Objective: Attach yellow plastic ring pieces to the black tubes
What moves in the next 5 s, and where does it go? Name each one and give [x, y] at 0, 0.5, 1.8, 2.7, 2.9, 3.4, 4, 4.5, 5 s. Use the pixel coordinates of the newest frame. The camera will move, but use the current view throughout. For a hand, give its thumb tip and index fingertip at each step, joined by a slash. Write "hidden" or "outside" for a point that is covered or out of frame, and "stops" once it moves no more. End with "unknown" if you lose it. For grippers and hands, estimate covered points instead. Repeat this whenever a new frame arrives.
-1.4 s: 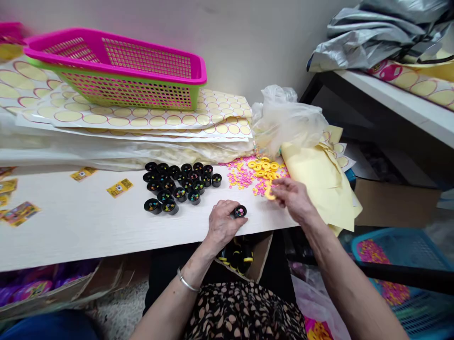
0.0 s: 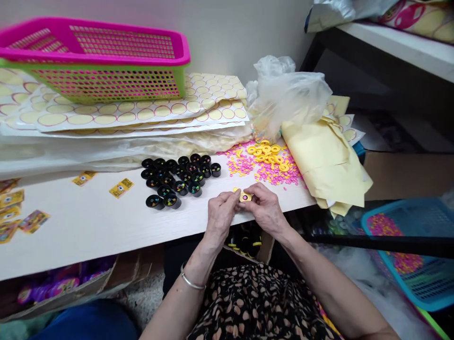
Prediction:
black tube: [240, 201] [240, 207] [250, 226] [252, 240] [251, 243] [259, 235] [256, 238] stops
yellow plastic ring: [245, 197] [241, 200] [255, 223] [256, 239] [257, 249] [259, 243] stops
black tube: [171, 200] [171, 200] [171, 200] [171, 200] [171, 200] [170, 202] [230, 201] [238, 199] [239, 198]
left hand: [240, 195]/[242, 199] [248, 191]/[247, 199] [270, 247]/[267, 221] [270, 261]/[275, 255] [241, 255]/[241, 235] [183, 200]/[172, 213] [235, 205]/[231, 202] [244, 204]/[240, 200] [246, 204]/[240, 201]
right hand: [240, 202]/[242, 196] [249, 190]/[244, 194] [266, 216]/[253, 219] [258, 259]/[248, 237] [251, 263]/[241, 243] [263, 235]/[261, 239] [275, 182]/[273, 184] [266, 194]/[264, 198] [261, 193]/[258, 197]

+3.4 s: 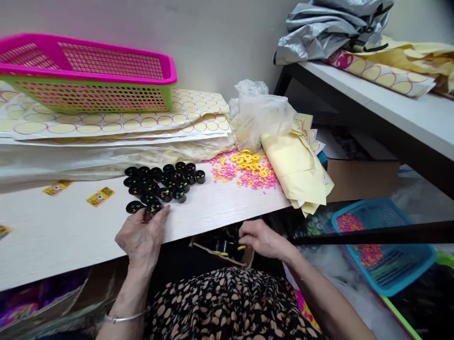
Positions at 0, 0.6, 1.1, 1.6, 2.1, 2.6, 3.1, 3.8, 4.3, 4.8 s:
black tube: [153, 210] [213, 207] [220, 204] [222, 204] [220, 206] [219, 206] [221, 205] [221, 204] [221, 206] [218, 208]
yellow plastic ring: hidden hidden hidden hidden hidden hidden hidden [261, 170] [225, 199] [221, 202]
left hand: [166, 207]/[155, 221] [218, 210]/[214, 208] [226, 209]/[222, 206] [228, 209]/[223, 206] [222, 210]/[221, 210] [222, 210]/[222, 210] [227, 210]/[223, 207] [226, 209]/[223, 205] [226, 210]/[224, 205] [219, 213]/[223, 206]
right hand: [244, 238]/[243, 241] [255, 188]/[253, 190] [246, 199]/[246, 203] [241, 198]/[239, 202] [223, 202]/[223, 209] [224, 204]/[222, 210] [232, 197]/[230, 196] [260, 172]/[262, 170] [228, 202]/[225, 192] [221, 208]/[216, 195]

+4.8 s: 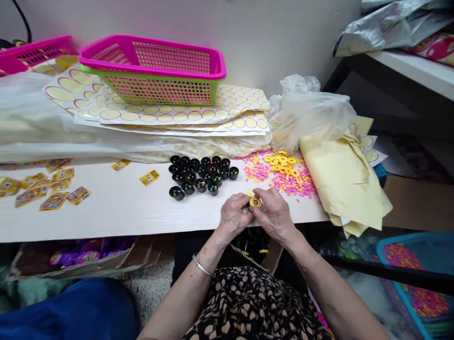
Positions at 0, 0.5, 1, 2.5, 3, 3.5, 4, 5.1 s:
black tube: [251, 206] [254, 207] [255, 208] [268, 281] [269, 289] [281, 294] [258, 241] [261, 244]
yellow plastic ring: [255, 201] [257, 202] [257, 203] [275, 286] [275, 298] [290, 305] [258, 247] [262, 249]
black tube: [177, 193] [177, 193] [177, 193] [177, 193] [177, 193] [177, 193] [177, 193] [251, 194]
left hand: [250, 210]/[255, 205] [258, 197]/[259, 203] [258, 193]/[258, 201] [281, 310]/[289, 277] [280, 323]/[293, 289] [292, 324]/[304, 299] [213, 223]/[205, 208] [255, 199]/[252, 191]
right hand: [255, 207]/[251, 193] [258, 200]/[253, 200] [257, 191]/[255, 199] [283, 272]/[269, 256] [280, 317]/[258, 282] [288, 330]/[264, 286] [261, 252]/[257, 240] [292, 173]/[294, 171]

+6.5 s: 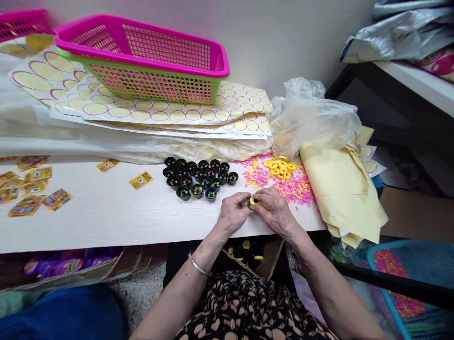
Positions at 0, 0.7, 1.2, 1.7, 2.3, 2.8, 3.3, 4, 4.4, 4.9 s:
black tube: [248, 203] [256, 206] [255, 205] [257, 204] [258, 205] [259, 207] [262, 227] [261, 248] [260, 252] [264, 260]
yellow plastic ring: [253, 200] [258, 203] [260, 205] [259, 203] [262, 202] [263, 202] [267, 224] [267, 248] [266, 251] [269, 257]
left hand: [250, 206]/[256, 198] [258, 196]/[260, 199] [259, 195]/[258, 199] [260, 192]/[256, 201] [266, 194]/[256, 202] [259, 207]/[259, 196] [272, 234]/[274, 222] [276, 258]/[275, 253] [272, 257]/[275, 259] [265, 260]/[272, 267]
right hand: [253, 204]/[250, 202] [262, 196]/[256, 198] [259, 196]/[256, 199] [260, 193]/[259, 200] [257, 204]/[262, 203] [259, 205]/[260, 205] [272, 246]/[265, 216] [272, 267]/[256, 238] [269, 266]/[261, 247] [263, 264]/[257, 249]

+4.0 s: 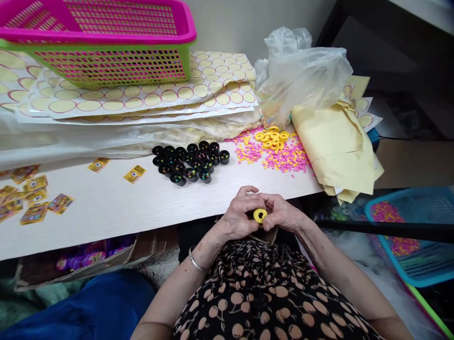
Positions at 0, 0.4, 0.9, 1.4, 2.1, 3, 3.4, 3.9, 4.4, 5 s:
black tube: [255, 216] [255, 219] [259, 226] [252, 220] hidden hidden hidden hidden hidden hidden
yellow plastic ring: [260, 215] [260, 218] [263, 223] [255, 225] hidden hidden hidden hidden hidden hidden
black tube: [178, 178] [178, 178] [178, 178] [178, 178] [222, 183] [241, 181] stops
left hand: [270, 222]/[268, 218] [267, 222]/[269, 223] [261, 226]/[267, 231] [204, 187]/[201, 183] [226, 185]/[220, 189] [246, 186]/[241, 180] [246, 186]/[243, 182] [242, 187]/[242, 184] [245, 186]/[242, 181] [245, 185]/[241, 180]
right hand: [264, 230]/[250, 208] [262, 229]/[255, 215] [257, 229]/[252, 218] [254, 228]/[250, 222] [289, 173]/[283, 174] [263, 179]/[260, 183] [253, 178]/[250, 182] [245, 181]/[241, 186] [260, 156]/[259, 156] [268, 162]/[263, 164]

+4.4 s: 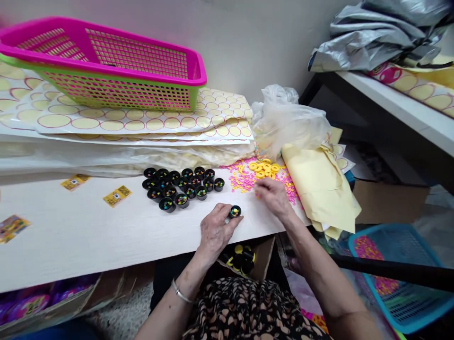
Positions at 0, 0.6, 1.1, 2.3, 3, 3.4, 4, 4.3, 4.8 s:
black tube: [235, 212] [235, 212] [235, 213] [236, 215] [237, 217] [237, 218] [240, 220] [239, 241] [251, 264]
yellow plastic ring: hidden [260, 199] [252, 207] [239, 210] [238, 214] [239, 213] [242, 213] [241, 233] [255, 260]
left hand: [240, 217]/[237, 212] [240, 217]/[237, 211] [241, 219]/[237, 212] [237, 207]/[240, 211] [238, 204]/[237, 213] [240, 205]/[236, 216] [241, 225]/[244, 214] [248, 240]/[249, 228] [259, 264]/[264, 264]
right hand: [256, 188]/[255, 188] [263, 195]/[258, 196] [252, 210]/[252, 208] [235, 213]/[233, 209] [239, 204]/[235, 210] [234, 216]/[233, 213] [239, 216]/[239, 216] [253, 256]/[247, 227] [257, 284]/[244, 246]

